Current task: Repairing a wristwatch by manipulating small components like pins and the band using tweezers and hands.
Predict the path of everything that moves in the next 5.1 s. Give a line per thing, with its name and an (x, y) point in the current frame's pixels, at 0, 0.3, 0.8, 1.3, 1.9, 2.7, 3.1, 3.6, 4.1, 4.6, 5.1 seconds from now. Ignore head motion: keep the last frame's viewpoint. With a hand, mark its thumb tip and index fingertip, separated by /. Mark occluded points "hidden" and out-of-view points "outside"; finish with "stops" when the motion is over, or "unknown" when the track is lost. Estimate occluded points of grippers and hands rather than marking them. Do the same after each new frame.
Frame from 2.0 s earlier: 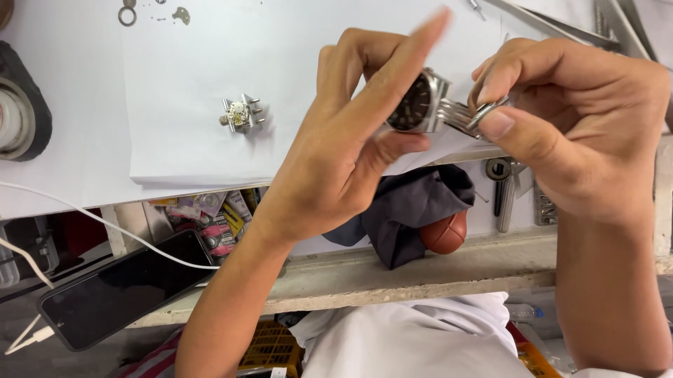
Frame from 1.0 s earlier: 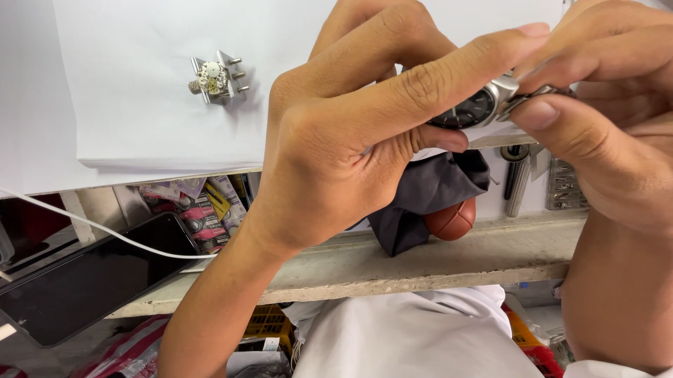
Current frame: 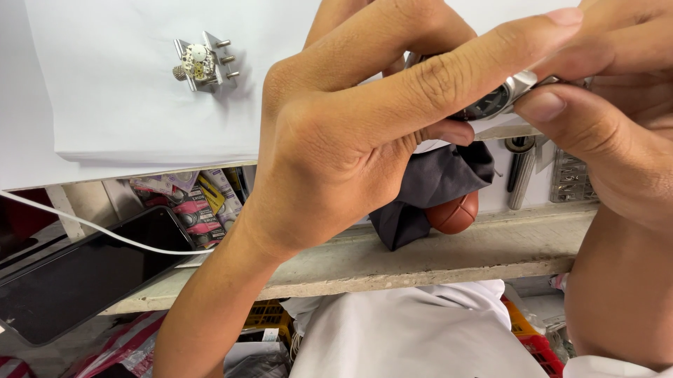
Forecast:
steel wristwatch with black dial and metal band: (496, 99) (501, 99) (502, 90) (495, 99) (496, 101) (491, 100) (488, 104) (491, 95) (498, 98) (490, 50) (498, 46)
right hand: (543, 87)/(529, 79) (538, 90)/(533, 73) (544, 87)/(549, 57) (537, 85)/(525, 71) (532, 86)/(514, 96) (530, 90)/(516, 87) (529, 92)/(522, 82) (515, 76)/(533, 93) (556, 54)/(565, 103) (519, 100)/(539, 91) (520, 94)/(551, 103)

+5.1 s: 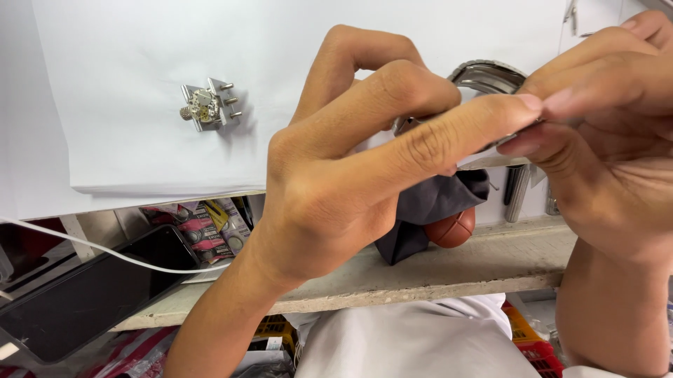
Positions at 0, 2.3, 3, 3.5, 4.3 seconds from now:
steel wristwatch with black dial and metal band: (482, 84) (451, 97) (453, 78) (443, 45) (460, 48)
left hand: (460, 129)/(515, 100) (397, 121)/(434, 127) (406, 134)/(456, 73) (438, 174)/(473, 110) (357, 57)/(374, 3)

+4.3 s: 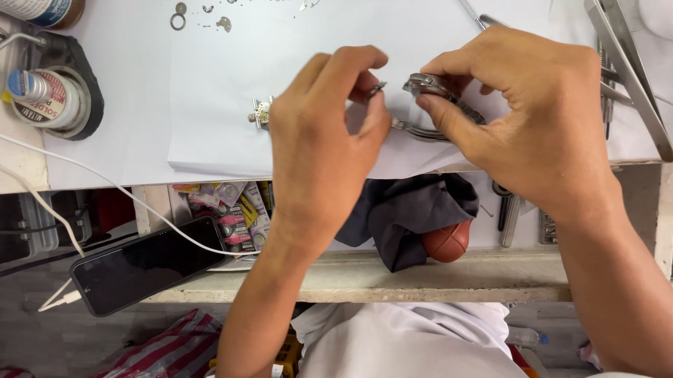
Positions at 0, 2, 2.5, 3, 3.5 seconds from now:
steel wristwatch with black dial and metal band: (433, 92) (444, 95) (447, 96) (494, 97) (493, 98)
left hand: (370, 95)/(379, 65) (405, 87)/(408, 85) (393, 82)/(391, 79) (323, 103)/(320, 102) (320, 114)/(315, 113)

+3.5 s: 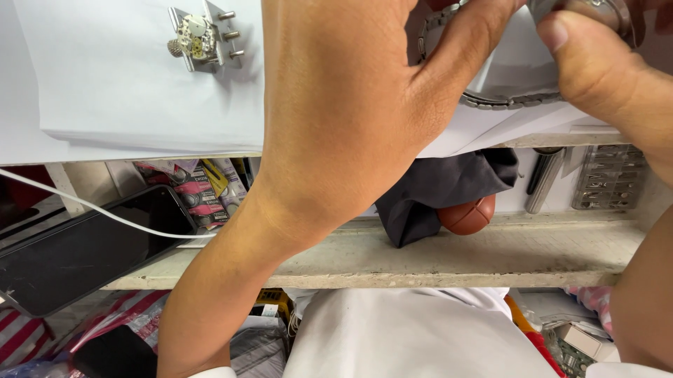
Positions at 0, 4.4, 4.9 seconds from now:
steel wristwatch with black dial and metal band: (578, 13) (568, 2) outside
left hand: (306, 35)/(298, 34) outside unknown

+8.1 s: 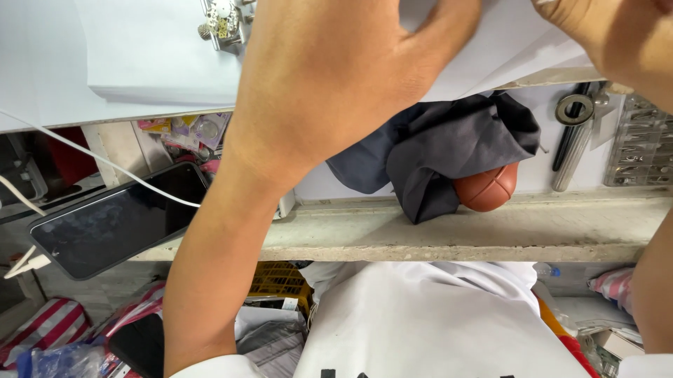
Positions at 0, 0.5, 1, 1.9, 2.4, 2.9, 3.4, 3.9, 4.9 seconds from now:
steel wristwatch with black dial and metal band: hidden hidden outside outside outside (441, 10) hidden hidden hidden
fine-tipped steel tweezers: hidden hidden hidden outside (641, 118) (640, 115) (633, 122) (629, 120) (604, 116)

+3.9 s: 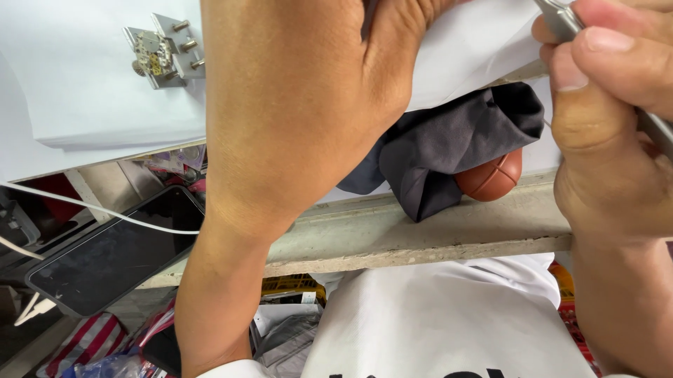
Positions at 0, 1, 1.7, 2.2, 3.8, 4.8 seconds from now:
fine-tipped steel tweezers: (631, 100) (601, 96) (607, 104) (619, 124) outside (503, 58)
left hand: (317, 42)/(311, 42) (310, 39)/(303, 41) (315, 40)/(305, 43) (313, 45)/(304, 48) outside outside
right hand: (574, 54)/(596, 58) (546, 64)/(577, 55) (558, 59)/(593, 48) (562, 59)/(591, 53) outside outside

